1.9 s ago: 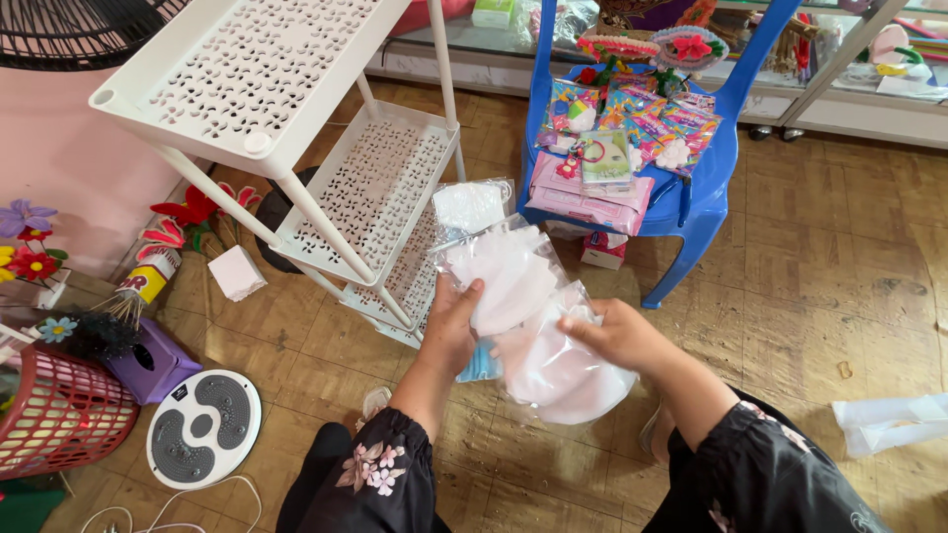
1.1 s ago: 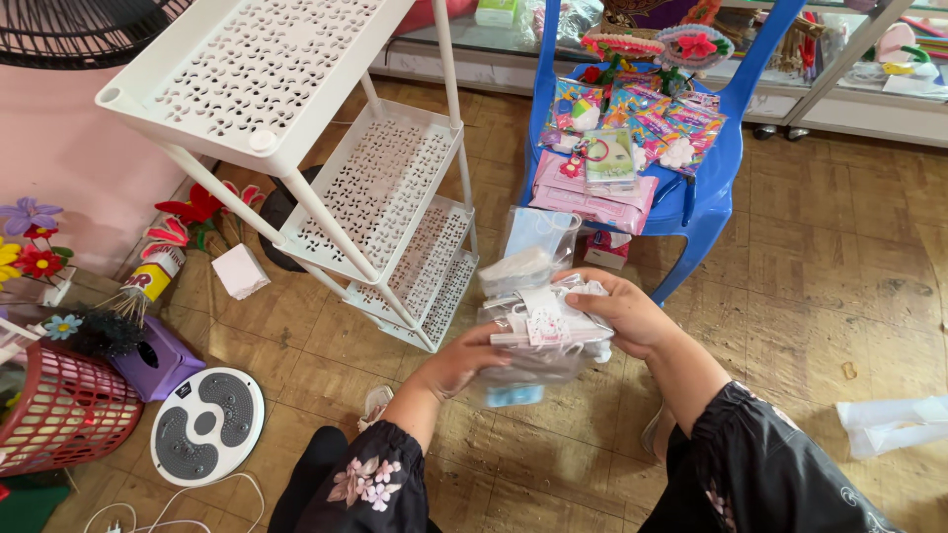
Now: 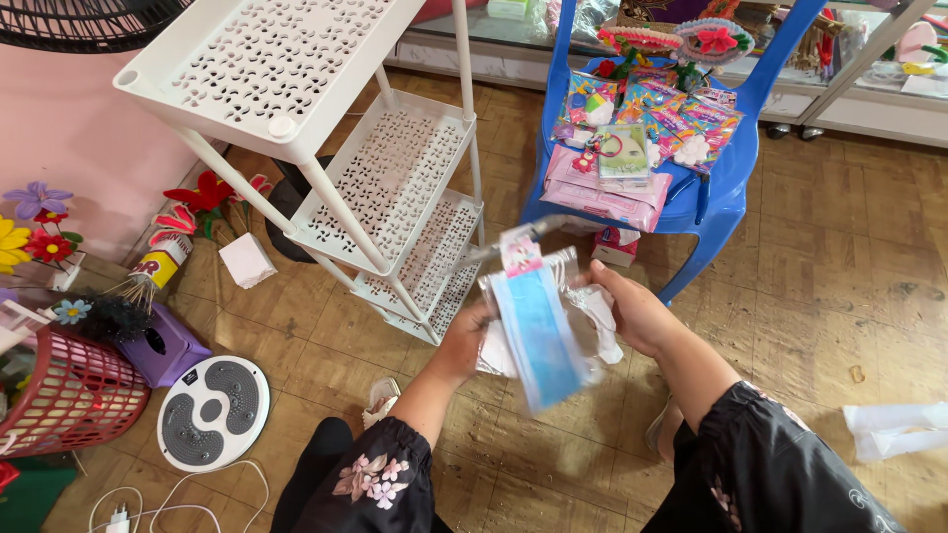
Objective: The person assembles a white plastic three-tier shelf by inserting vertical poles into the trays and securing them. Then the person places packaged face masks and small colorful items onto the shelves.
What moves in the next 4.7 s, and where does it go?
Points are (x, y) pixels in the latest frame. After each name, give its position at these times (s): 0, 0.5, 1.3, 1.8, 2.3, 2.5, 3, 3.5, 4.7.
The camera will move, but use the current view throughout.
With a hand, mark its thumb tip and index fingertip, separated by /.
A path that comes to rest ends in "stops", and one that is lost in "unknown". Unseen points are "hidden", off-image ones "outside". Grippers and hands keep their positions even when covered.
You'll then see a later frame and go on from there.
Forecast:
bundle of packaged face masks: (536, 326) (547, 340) (527, 307) (544, 333) (508, 335) (486, 322) (501, 319) (542, 271) (522, 220)
crumpled white wipe: (598, 318) (600, 333) (605, 272) (581, 270) (552, 289) (530, 352) (536, 342) (593, 292) (587, 286)
left hand: (509, 316)/(525, 307) (509, 358)/(528, 335) (526, 295)/(536, 292) (522, 313)/(531, 314) (473, 269)/(505, 259) (460, 264)/(501, 255) (473, 272)/(479, 247) (487, 274)/(470, 237) (525, 301)/(521, 256)
right hand: (595, 270)/(572, 285) (571, 302)/(565, 300) (613, 273)/(615, 251) (589, 287)/(596, 272) (560, 315)/(554, 307) (536, 384)/(512, 385) (521, 354)/(519, 303) (567, 295)/(556, 292) (551, 312)/(552, 307)

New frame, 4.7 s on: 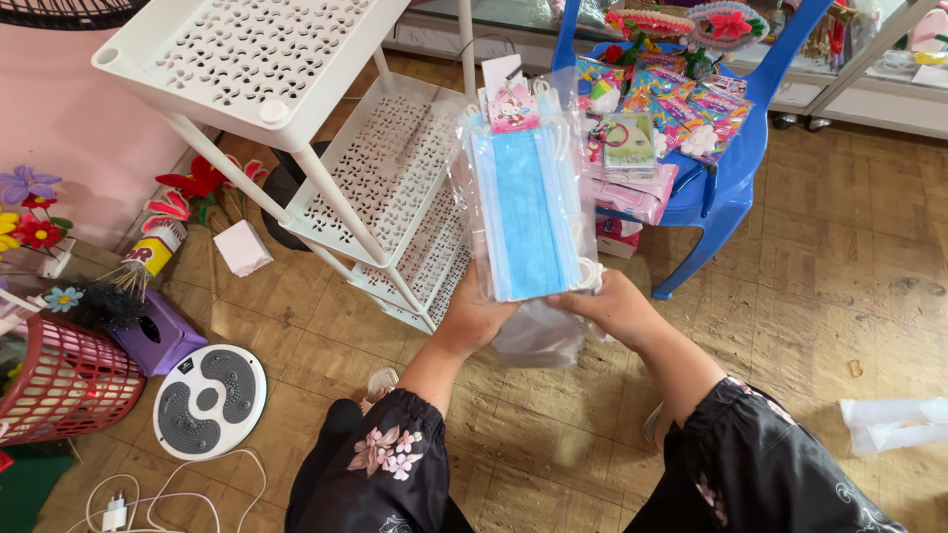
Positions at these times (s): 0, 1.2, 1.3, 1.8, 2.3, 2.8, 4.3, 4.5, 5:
bundle of packaged face masks: (526, 210) (511, 186) (506, 185) (513, 239) (496, 223) (536, 252) (528, 267) (531, 272) (541, 271)
crumpled white wipe: (591, 278) (599, 274) (599, 272) (584, 290) (607, 263) (604, 290) (576, 281) (585, 273) (598, 277)
left hand: (528, 293)/(525, 247) (514, 281)/(499, 230) (518, 279)/(503, 228) (499, 260)/(482, 234) (482, 249)/(460, 221) (517, 289)/(518, 266) (510, 285)/(509, 258) (510, 285)/(509, 258) (516, 293)/(517, 265)
right hand: (554, 304)/(554, 299) (566, 271)/(556, 272) (566, 269)/(558, 271) (551, 338)/(537, 327) (606, 284)/(612, 267) (614, 273)/(594, 267) (555, 305)/(557, 275) (558, 291)/(578, 232) (567, 290)/(568, 274)

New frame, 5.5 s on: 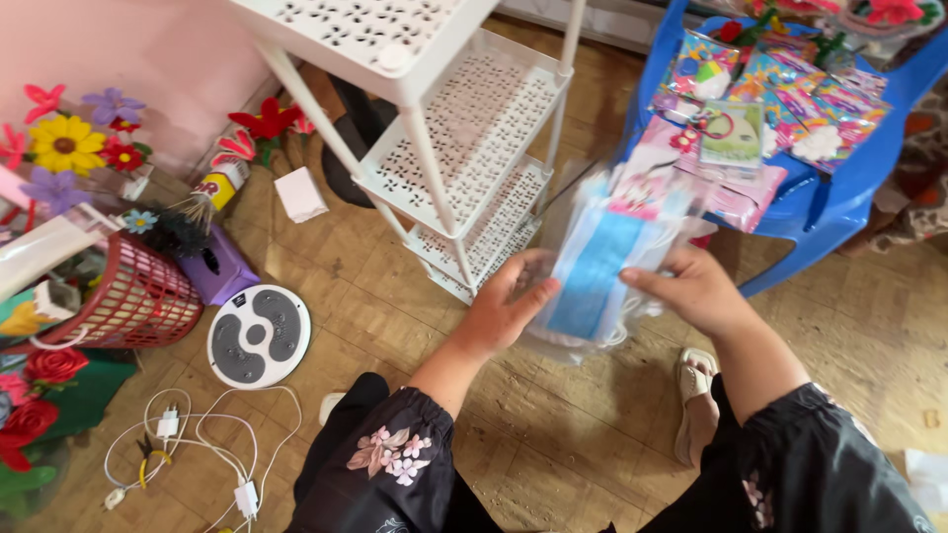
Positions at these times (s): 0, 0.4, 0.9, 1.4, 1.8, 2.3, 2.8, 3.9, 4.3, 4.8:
bundle of packaged face masks: (604, 264) (638, 216) (569, 315) (501, 365) (473, 362) (453, 370) (443, 365) (393, 322) (406, 332) (409, 334)
crumpled white wipe: (664, 276) (660, 278) (606, 330) (556, 378) (526, 366) (524, 385) (515, 372) (530, 331) (522, 311) (532, 309)
left hand: (547, 287)/(554, 264) (508, 268)/(518, 272) (490, 317)/(519, 310) (436, 338)/(464, 330) (415, 341)/(419, 328) (401, 354)/(405, 339) (401, 352)/(395, 331) (355, 311)/(343, 297) (367, 317)/(356, 302) (376, 322)/(365, 306)
right hand: (628, 279)/(621, 273) (656, 242)/(651, 228) (605, 288)/(582, 285) (523, 341)/(513, 337) (489, 331)/(488, 317) (481, 360)/(477, 353) (470, 352)/(458, 331) (486, 299)/(516, 295) (496, 280)/(525, 243) (502, 269)/(522, 262)

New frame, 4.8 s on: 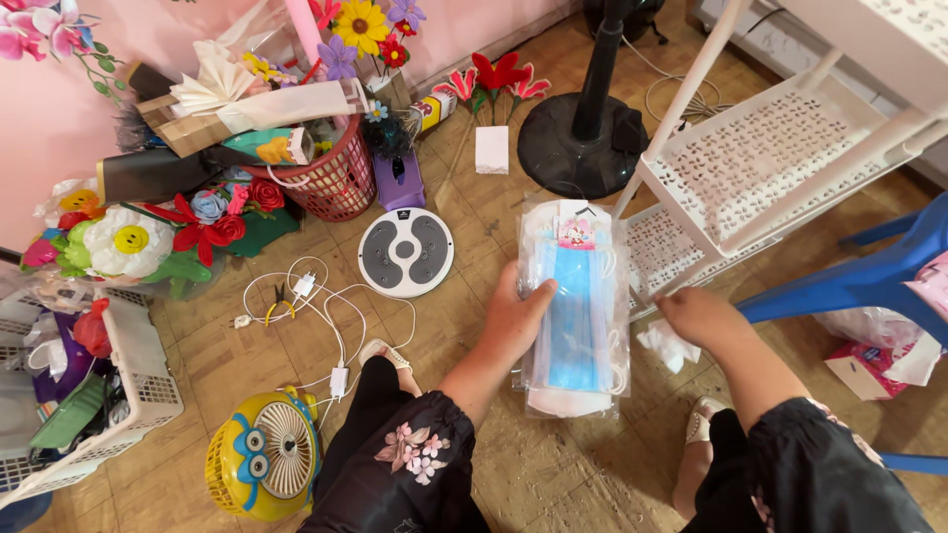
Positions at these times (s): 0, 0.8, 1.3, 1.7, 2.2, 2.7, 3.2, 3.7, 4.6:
bundle of packaged face masks: (572, 308) (575, 334) (579, 342) (606, 358) (664, 362) (724, 368) (773, 397) (723, 396) (627, 310)
crumpled white wipe: (668, 345) (654, 316) (672, 337) (720, 356) (763, 403) (735, 459) (771, 474) (738, 449) (637, 327)
white plastic tiered shelf: (763, 155) (763, 155) (763, 155) (763, 155) (763, 155) (763, 155) (763, 155) (763, 155) (758, 129)
left hand: (551, 283)/(540, 264) (565, 326)/(555, 299) (568, 342)/(566, 309) (596, 349)/(598, 321) (634, 344)/(631, 306) (693, 341)/(694, 310) (719, 343)/(713, 310) (646, 291)/(620, 261) (645, 267)/(636, 260)
right hand: (659, 294)/(677, 297) (636, 278)/(654, 242) (652, 295)/(650, 262) (706, 309)/(690, 304) (791, 346)/(749, 323) (722, 411)/(712, 376) (778, 422)/(791, 391) (735, 410)/(739, 389) (643, 302)/(653, 298)

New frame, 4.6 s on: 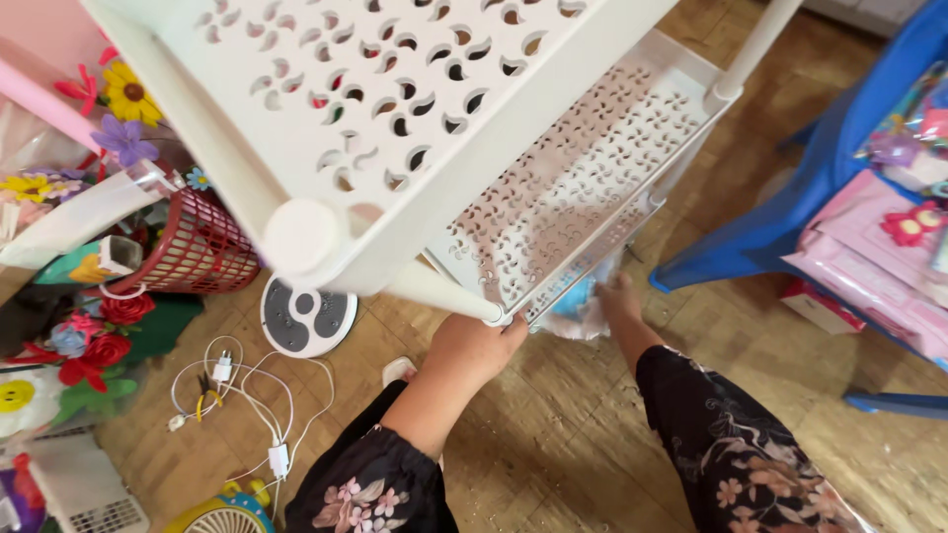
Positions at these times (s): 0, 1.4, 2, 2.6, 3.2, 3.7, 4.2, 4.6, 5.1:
bundle of packaged face masks: (575, 303) (544, 283) stops
crumpled white wipe: (595, 314) (596, 353) (709, 356) (694, 348) (823, 364) (842, 349) (842, 305) (908, 257) (941, 255)
white plastic tiered shelf: (533, 170) (506, 152) (517, 144) (516, 164) stops
colorful packet with rainbow toy: (918, 101) (918, 101) (918, 101) (918, 101) (918, 101) (918, 101) (918, 101) (918, 101) outside
left hand: (520, 315)/(515, 301) (485, 286)/(481, 279) (482, 257)/(477, 243) (499, 300)/(484, 290) (587, 373)/(571, 336) (591, 360)/(579, 331) (622, 332)/(616, 312) (826, 206)/(838, 182) (889, 133)/(900, 120)
right hand: (594, 285)/(606, 275) (582, 317)/(591, 321) (732, 366)/(727, 340) (719, 343)/(725, 334) (862, 306)/(875, 310) (889, 299)/(909, 285) (898, 241)/(902, 241) outside outside

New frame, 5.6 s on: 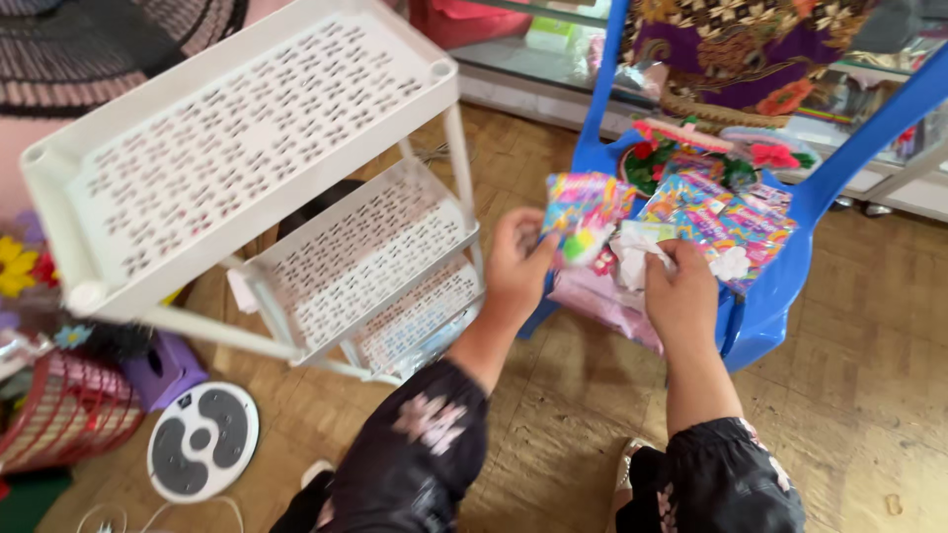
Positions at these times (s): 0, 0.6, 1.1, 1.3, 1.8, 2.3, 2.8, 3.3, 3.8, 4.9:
crumpled white wipe: (634, 255) (597, 298) (448, 352) (489, 339) (463, 368) (422, 373) (429, 359) (480, 342) (443, 341) (417, 377)
colorful packet with rainbow toy: (584, 216) (435, 414) (431, 415) (440, 405) (444, 396) (428, 371) (379, 372) (425, 410) (428, 436) (391, 440)
left hand: (554, 237)/(542, 215) (413, 397)/(450, 371) (445, 396)/(451, 361) (441, 395)/(453, 367) (437, 388)/(450, 366) (398, 375)/(441, 357) (387, 377)/(409, 352) (413, 394)/(437, 365) (426, 391)/(458, 370) (388, 388)/(445, 358)
right hand: (651, 257)/(663, 249) (621, 288)/(633, 288) (462, 419)/(431, 376) (510, 365)/(491, 326) (483, 397)/(468, 373) (430, 435)/(410, 398) (441, 415)/(426, 380) (484, 353)/(480, 326) (438, 405)/(424, 360) (413, 435)/(411, 375)

